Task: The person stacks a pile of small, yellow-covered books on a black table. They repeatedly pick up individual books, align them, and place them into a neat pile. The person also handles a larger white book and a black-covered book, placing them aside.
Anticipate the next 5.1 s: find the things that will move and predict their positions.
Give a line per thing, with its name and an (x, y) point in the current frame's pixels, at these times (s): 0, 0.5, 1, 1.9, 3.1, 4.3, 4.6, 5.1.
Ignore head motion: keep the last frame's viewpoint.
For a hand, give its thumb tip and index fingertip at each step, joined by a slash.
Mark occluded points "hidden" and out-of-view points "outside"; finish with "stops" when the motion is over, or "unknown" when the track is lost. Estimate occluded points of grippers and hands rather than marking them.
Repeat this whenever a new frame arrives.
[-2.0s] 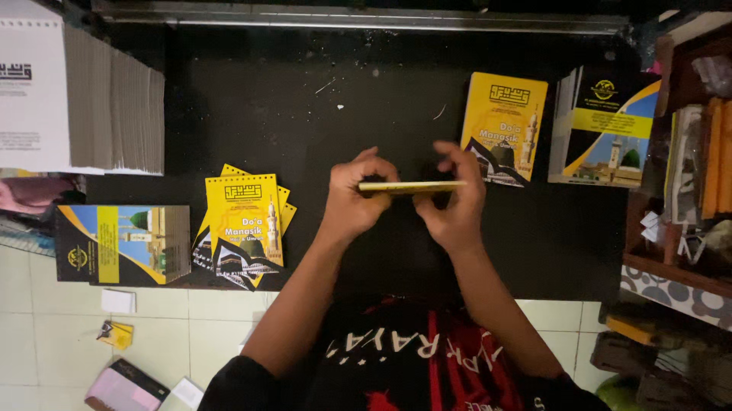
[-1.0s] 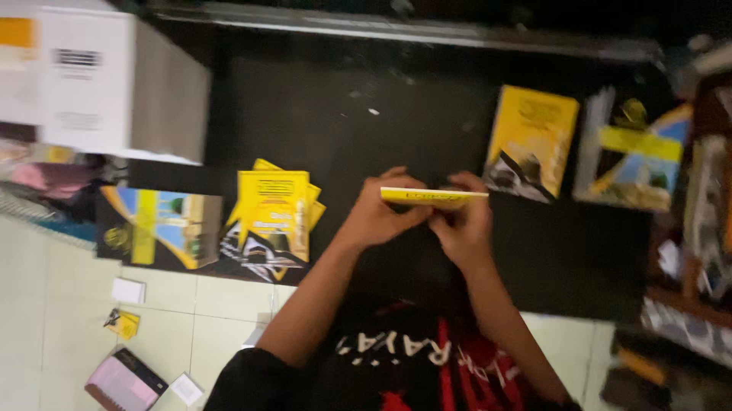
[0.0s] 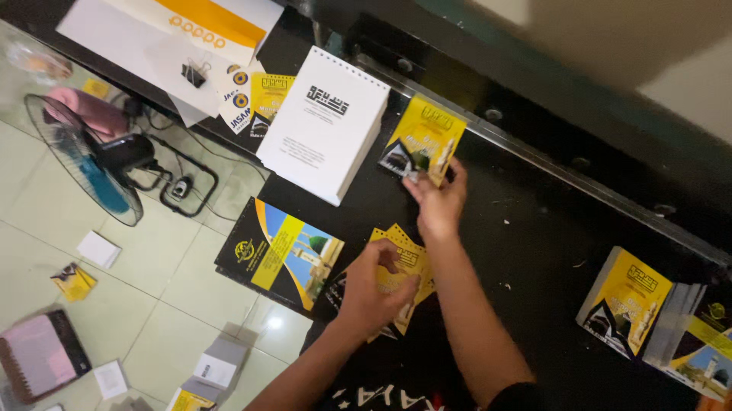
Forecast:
yellow-covered booklet: (423, 142) (430, 143) (431, 142) (444, 244) (401, 284) stops
yellow-covered booklet: (624, 301) (624, 301) (624, 301) (624, 301) (625, 302) (572, 311) (560, 337) (559, 358)
left hand: (415, 276)/(395, 251) (420, 285)/(409, 257) (417, 296)/(405, 267) (410, 273)/(397, 243) (612, 310)/(599, 282) (571, 311)/(578, 301) (569, 349)/(575, 338) (578, 364)/(579, 358)
right hand: (421, 174)/(452, 158) (423, 170)/(451, 153) (423, 170)/(452, 152) (440, 302)/(485, 266) (635, 359)/(667, 355) (618, 373)/(677, 366) (569, 352)/(588, 344) (568, 358)/(582, 354)

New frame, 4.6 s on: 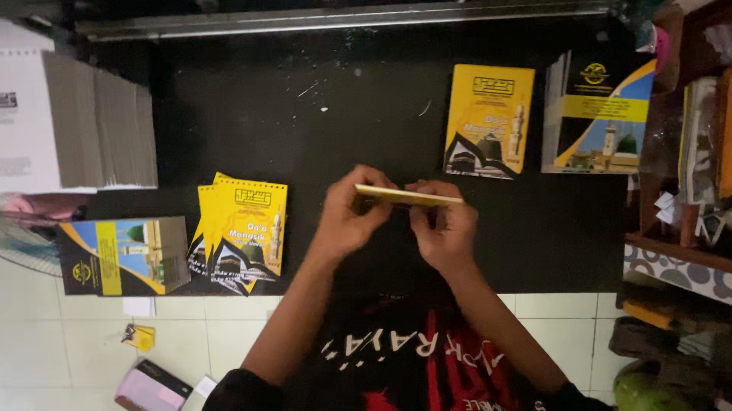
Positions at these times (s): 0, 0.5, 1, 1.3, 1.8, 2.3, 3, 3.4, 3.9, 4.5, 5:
yellow-covered booklet: (408, 196) (413, 217) (366, 182) (281, 148) (211, 81) (219, 67) (225, 67) (216, 76) (259, 202) (245, 222) (245, 222)
left hand: (394, 206)/(387, 193) (406, 217)/(395, 212) (363, 202)/(359, 188) (251, 176)/(248, 160) (226, 231)/(198, 210) (227, 224)/(210, 192) (226, 238)/(204, 202) (213, 257)/(182, 229) (206, 231)/(183, 207) (375, 222)/(351, 176) (464, 137)/(449, 121)
right hand: (411, 207)/(421, 191) (412, 214)/(421, 204) (391, 214)/(414, 180) (309, 196)/(326, 150) (218, 120)/(239, 84) (220, 101)/(243, 68) (225, 99)/(249, 68) (219, 120)/(244, 82) (266, 263)/(292, 212) (509, 196)/(537, 170) (487, 192)/(529, 158)

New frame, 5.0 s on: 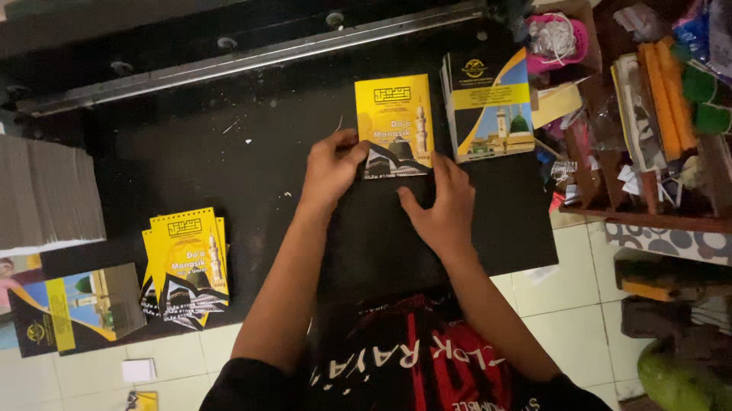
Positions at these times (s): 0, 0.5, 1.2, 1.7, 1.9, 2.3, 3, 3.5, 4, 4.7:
yellow-covered booklet: (395, 127) (393, 129) (370, 130) (341, 191) (345, 199) (235, 169) (164, 125) (162, 123) (162, 121) (185, 205)
left hand: (371, 145)/(360, 133) (365, 150)/(356, 137) (330, 154)/(327, 141) (302, 197)/(296, 191) (303, 202)/(295, 200) (201, 197)/(190, 183) (146, 252)/(127, 240) (156, 255)/(137, 238) (156, 273)/(133, 254) (120, 266)/(110, 243)
right hand: (402, 190)/(432, 153) (400, 193)/(425, 156) (391, 191)/(421, 163) (334, 196)/(334, 193) (335, 199)/(337, 190) (248, 205)/(259, 166) (159, 151)/(178, 122) (153, 150)/(169, 123) (156, 148)/(174, 120) (188, 255)/(212, 207)

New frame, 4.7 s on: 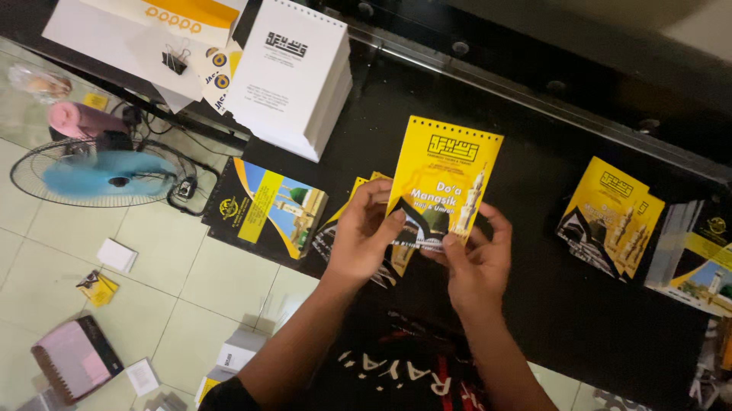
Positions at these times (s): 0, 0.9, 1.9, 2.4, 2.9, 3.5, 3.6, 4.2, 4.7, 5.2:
yellow-covered booklet: (441, 186) (402, 225) stops
yellow-covered booklet: (602, 211) (602, 211) (602, 226) (593, 234) (573, 270) (566, 279) (560, 279) (590, 290) (559, 282) (551, 292)
left hand: (405, 214)/(395, 185) (566, 236)/(546, 205) (591, 225)/(591, 204) (585, 243)/(602, 227) (583, 270)/(596, 247) (577, 278)/(580, 264) (568, 277)/(572, 262) (603, 283)/(627, 277) (548, 282)/(548, 273) (548, 284)/(546, 277)
right hand: (449, 236)/(484, 207) (608, 280)/(655, 273) (606, 273)/(647, 261) (606, 287)/(680, 273) (573, 263)/(607, 250) (561, 266)/(590, 265) (557, 268)/(585, 265) (609, 313)/(618, 299) (604, 303)/(609, 269) (639, 137)/(632, 133)

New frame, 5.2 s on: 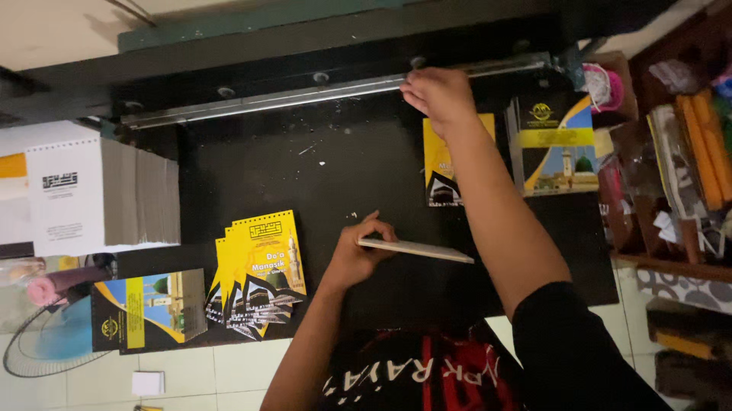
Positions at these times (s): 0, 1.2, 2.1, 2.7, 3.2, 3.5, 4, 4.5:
yellow-covered booklet: (415, 250) (424, 253) (388, 243) (410, 244) (349, 215) (290, 210) (240, 151) (239, 142)
left hand: (398, 248)/(387, 243) (396, 253)/(390, 246) (393, 254)/(389, 220) (402, 247)/(389, 240) (346, 247)/(335, 226) (276, 237)/(270, 217) (227, 259)/(198, 247) (247, 261)/(224, 235)
right hand: (410, 77)/(409, 75) (460, 85)/(469, 83) (414, 260)/(419, 255) (403, 241)/(412, 237) (377, 251)/(392, 218) (304, 247)/(313, 199) (238, 178)/(256, 150) (234, 166)/(245, 141)

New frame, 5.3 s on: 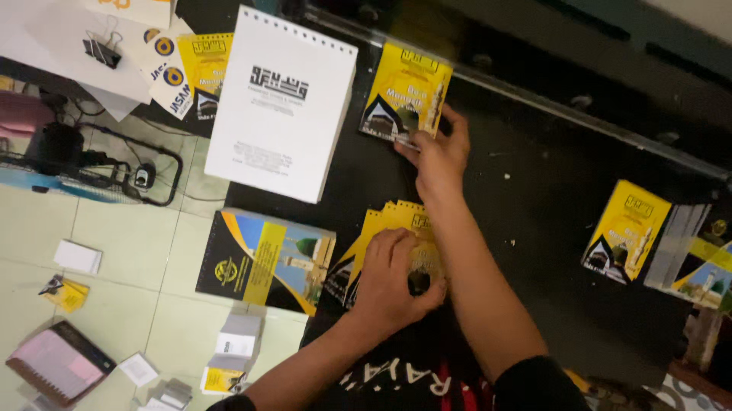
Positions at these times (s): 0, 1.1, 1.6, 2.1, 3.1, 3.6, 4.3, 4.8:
yellow-covered booklet: (406, 97) (450, 252) (405, 260) stops
yellow-covered booklet: (623, 231) (623, 231) (623, 231) (625, 235) (587, 300) (572, 262) (399, 116) (407, 96)
left hand: (442, 277)/(419, 241) (448, 313)/(441, 288) (573, 314)/(561, 270) (628, 246)/(601, 216) (604, 314)/(615, 302) (588, 291)/(593, 281) (441, 274)/(402, 242) (445, 286)/(418, 249)
right hand: (415, 134)/(441, 108) (476, 328)/(508, 277) (619, 302)/(658, 290) (626, 292)/(668, 282) (576, 300)/(610, 281) (577, 303)/(616, 276) (412, 158)/(432, 132) (418, 136)/(437, 116)

